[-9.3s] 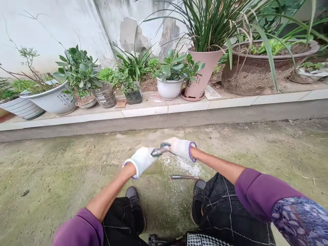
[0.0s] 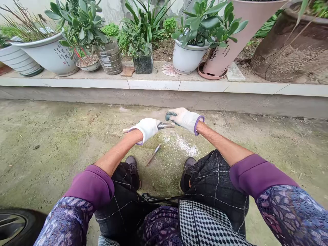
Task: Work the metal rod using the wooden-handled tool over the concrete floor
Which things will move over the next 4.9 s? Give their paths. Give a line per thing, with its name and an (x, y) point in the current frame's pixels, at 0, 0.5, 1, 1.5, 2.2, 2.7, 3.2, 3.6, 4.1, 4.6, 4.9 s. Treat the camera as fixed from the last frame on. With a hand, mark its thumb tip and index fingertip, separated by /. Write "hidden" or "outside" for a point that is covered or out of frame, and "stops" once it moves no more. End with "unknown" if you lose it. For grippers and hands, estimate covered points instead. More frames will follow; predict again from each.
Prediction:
thick wooden stick with metallic wrapping: (149, 128) (142, 129) (148, 125) (154, 127) (152, 117) (154, 128) (147, 128) (150, 116) (149, 115) (146, 115) (153, 132)
left hand: (158, 129)/(157, 130) (149, 134)/(150, 133) (160, 126)/(159, 126) (167, 125)/(170, 129) (158, 122)/(154, 125) (154, 130)/(153, 130) (148, 129)/(148, 131) (157, 122)/(157, 121) (154, 106)/(159, 111) (154, 118)/(154, 115) (162, 135)/(158, 136)
right hand: (169, 118)/(166, 121) (162, 130)/(163, 132) (158, 120)/(161, 120) (165, 113)/(170, 115) (168, 120)/(165, 123) (168, 120)/(166, 123) (166, 122)/(164, 124) (165, 124)/(163, 126) (162, 124)/(161, 125) (163, 121)/(160, 123) (167, 123)/(165, 125)

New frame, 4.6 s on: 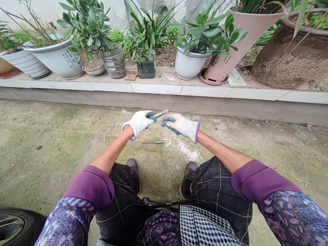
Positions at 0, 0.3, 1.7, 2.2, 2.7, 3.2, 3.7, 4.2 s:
thick wooden stick with metallic wrapping: (148, 118) (155, 135) (148, 125) (152, 121) (157, 135) (158, 138) (148, 131) hidden
left hand: (156, 121)/(156, 118) (164, 138)/(160, 139) (151, 128)/(150, 128) (158, 126)/(158, 125) (158, 139)/(160, 139) (157, 138)/(159, 139) (153, 132)/(153, 133) unknown
right hand: (165, 125)/(162, 126) (169, 126)/(167, 128) (163, 132)/(162, 134) (166, 127)/(164, 128) (171, 125)/(170, 128) (171, 126)/(171, 129) (166, 131)/(167, 134) (165, 132)/(164, 135)

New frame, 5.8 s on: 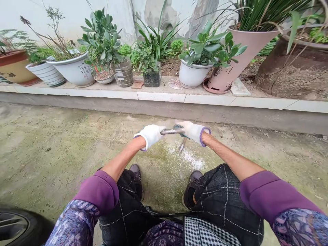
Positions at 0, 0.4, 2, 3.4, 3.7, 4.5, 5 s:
thick wooden stick with metallic wrapping: (160, 133) (153, 144) hidden (160, 130) (148, 133) (152, 134) (151, 132)
left hand: (161, 134)/(162, 134) (158, 147)/(157, 147) unknown
right hand: (177, 131)/(175, 134) (173, 130)/(172, 133) (168, 142)/(168, 145) (176, 131)/(174, 134) (168, 135)/(167, 138) (174, 128)/(171, 131) (169, 135)/(170, 138)

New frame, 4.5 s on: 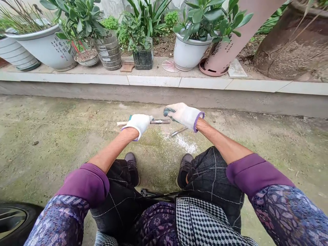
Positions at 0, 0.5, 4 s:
right hand: (166, 115)/(164, 118) (161, 123)/(163, 126) (166, 117)/(164, 119)

